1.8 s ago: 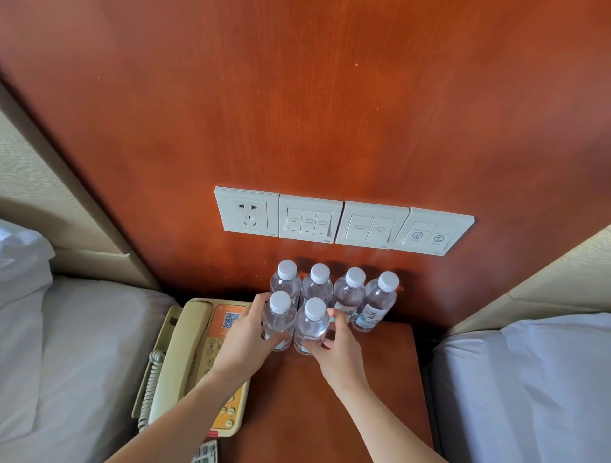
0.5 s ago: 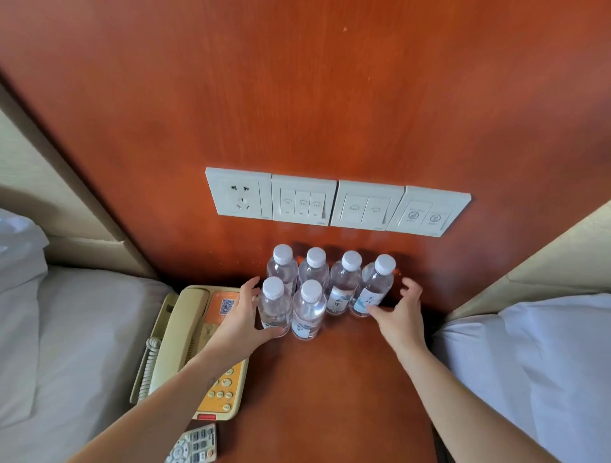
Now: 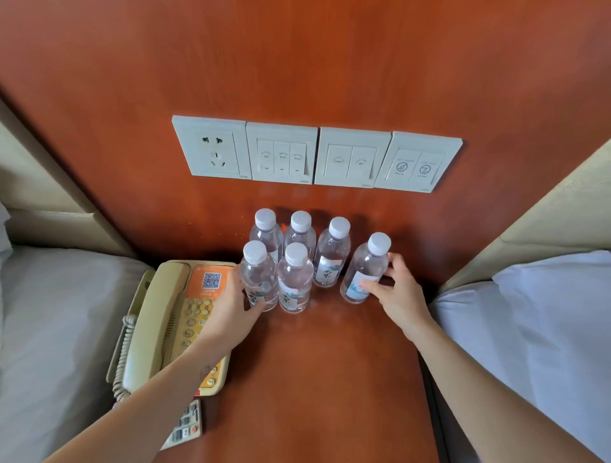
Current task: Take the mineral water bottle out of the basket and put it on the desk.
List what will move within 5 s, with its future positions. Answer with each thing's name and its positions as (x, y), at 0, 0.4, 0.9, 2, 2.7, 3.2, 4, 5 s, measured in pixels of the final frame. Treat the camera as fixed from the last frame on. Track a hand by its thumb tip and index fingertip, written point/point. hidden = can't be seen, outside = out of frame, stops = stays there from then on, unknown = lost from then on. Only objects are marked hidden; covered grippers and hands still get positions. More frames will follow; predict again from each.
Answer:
clear water bottle with white cap: (259, 278) (259, 276) (259, 274) (266, 274) (304, 276) (303, 275) (302, 273) (305, 282)
clear water bottle with white cap: (295, 279) (295, 279) (295, 279) (300, 277) (340, 279) (339, 277) (339, 277) (341, 286)
clear water bottle with white cap: (365, 269) (340, 282) (329, 278) (334, 278) (376, 283) (375, 283) (375, 277) (374, 292)
clear water bottle with white cap: (266, 237) (266, 237) (266, 237) (268, 233) (308, 236) stops
clear water bottle with white cap: (300, 237) (300, 237) (300, 237) (299, 235) (341, 238) stops
clear water bottle with white cap: (331, 252) (331, 252) (331, 252) (330, 240) (374, 245) (377, 239) stops
left hand: (265, 300)/(255, 267) (281, 301)/(253, 261) (261, 298)/(253, 273) (275, 301)/(260, 245) (317, 302)/(292, 247) (310, 310)/(297, 287) (305, 312)/(295, 284) (304, 282)/(299, 253)
right hand: (359, 282)/(374, 259) (340, 297)/(349, 268) (320, 297)/(336, 271) (306, 299)/(341, 245) (346, 304)/(383, 255) (357, 317)/(372, 294) (357, 311)/(372, 289) (349, 261)/(343, 247)

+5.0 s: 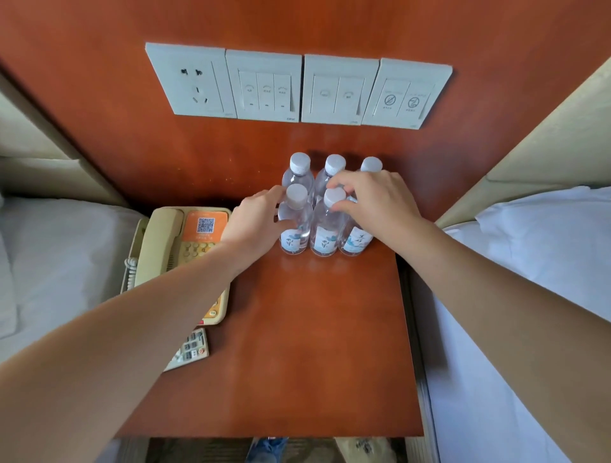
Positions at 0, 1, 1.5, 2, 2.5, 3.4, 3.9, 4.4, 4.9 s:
clear water bottle with white cap: (369, 167) (369, 167) (362, 181) (363, 182) (362, 186) (360, 192) (363, 188) stops
left hand: (294, 221)/(288, 195) (284, 153)/(280, 134) (299, 165)/(305, 156) (297, 165)/(310, 159) (301, 168)/(307, 160) (301, 168)/(305, 157) (307, 157)/(299, 141) (292, 195)/(303, 176) (293, 199)/(304, 175)
right hand: (336, 198)/(330, 185) (377, 167)/(373, 150) (374, 172)/(369, 160) (377, 172)/(369, 157) (334, 164)/(323, 153) (376, 174)/(360, 166) (345, 165)/(344, 155) (340, 195)/(330, 192) (342, 189)/(344, 169)

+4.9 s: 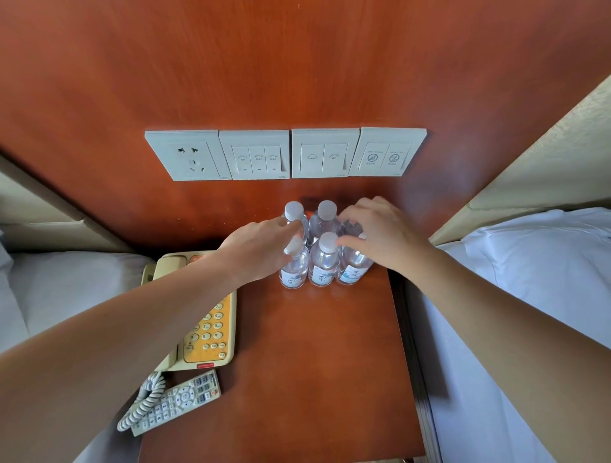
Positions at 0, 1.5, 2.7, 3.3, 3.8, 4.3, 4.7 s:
clear water bottle with white cap: (294, 264) (310, 278) hidden hidden hidden hidden hidden
left hand: (289, 248)/(298, 223) (322, 253)/(317, 210) unknown
right hand: (335, 239)/(335, 217) (420, 254)/(408, 209) unknown

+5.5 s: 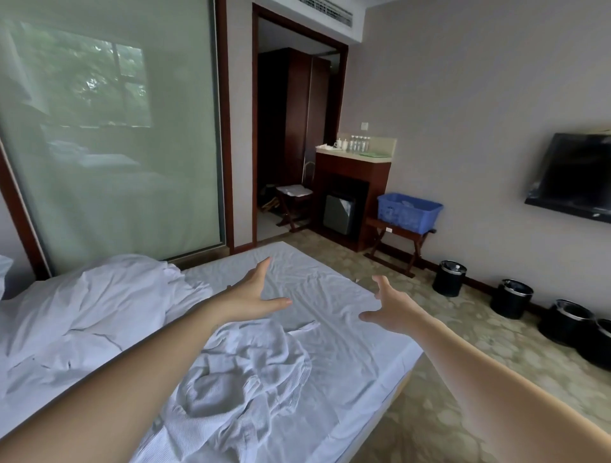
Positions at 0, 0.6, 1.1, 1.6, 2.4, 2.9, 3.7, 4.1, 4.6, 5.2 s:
left hand: (292, 299)/(270, 254) (350, 286)/(326, 245) (365, 270)/(349, 234) (372, 261)/(364, 229) (404, 255)/(398, 226) (447, 249)/(434, 222) (484, 246)/(468, 220) (477, 231)/(463, 208) (470, 218)/(457, 198) (484, 213)/(470, 197)
right hand: (358, 314)/(375, 274) (410, 312)/(426, 276) (424, 298)/(441, 268) (425, 290)/(446, 264) (451, 284)/(474, 262) (495, 274)/(515, 252) (525, 272)/(543, 251) (511, 252)/(531, 232) (496, 236)/(516, 219) (510, 227)/(528, 212)

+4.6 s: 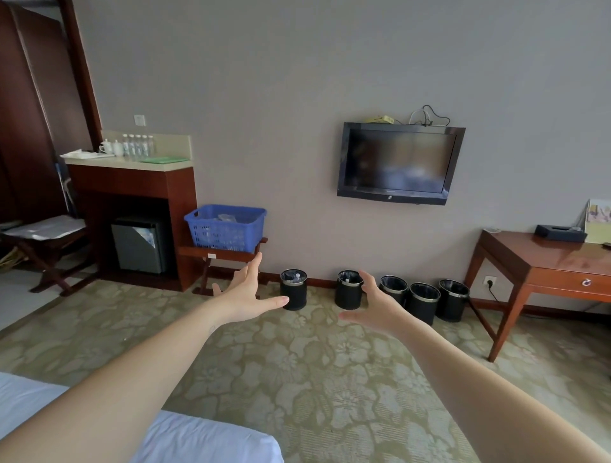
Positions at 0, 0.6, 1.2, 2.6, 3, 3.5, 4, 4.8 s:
left hand: (289, 295)/(260, 250) (309, 258)/(283, 229) (336, 246)/(310, 222) (258, 221)/(238, 210) (254, 218)/(233, 208) (254, 207)/(233, 201) (235, 205)/(218, 198) (196, 202)/(181, 195)
right hand: (338, 315)/(357, 267) (348, 272)/(361, 238) (366, 256)/(374, 231) (286, 230)/(294, 211) (279, 225)/(284, 207) (276, 213)/(278, 197) (260, 212)/(262, 199) (222, 207)/(228, 195)

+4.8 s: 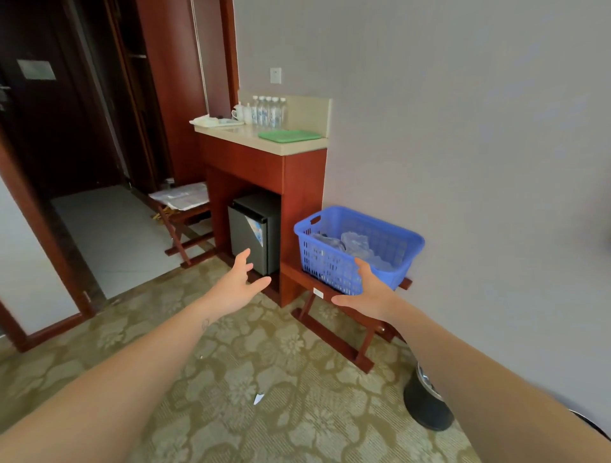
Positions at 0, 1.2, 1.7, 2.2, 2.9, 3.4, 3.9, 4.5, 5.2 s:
clear plastic wrapping: (358, 249) (358, 249) (358, 249) (358, 249) (358, 249) (358, 249) (355, 245) (370, 272) (371, 271)
left hand: (269, 275)/(248, 246) (298, 210)/(281, 197) (293, 194)/(284, 184) (299, 193)/(292, 185) (329, 193)/(323, 189) (338, 212)/(334, 210) (344, 252)/(344, 255) (349, 278)/(345, 278) (345, 273)/(343, 270)
right hand: (330, 297)/(356, 256) (336, 223)/(347, 201) (322, 207)/(337, 192) (325, 203)/(341, 191) (351, 203)/(364, 195) (351, 217)/(362, 214) (349, 249)/(351, 251) (354, 274)/(355, 277) (357, 274)/(362, 274)

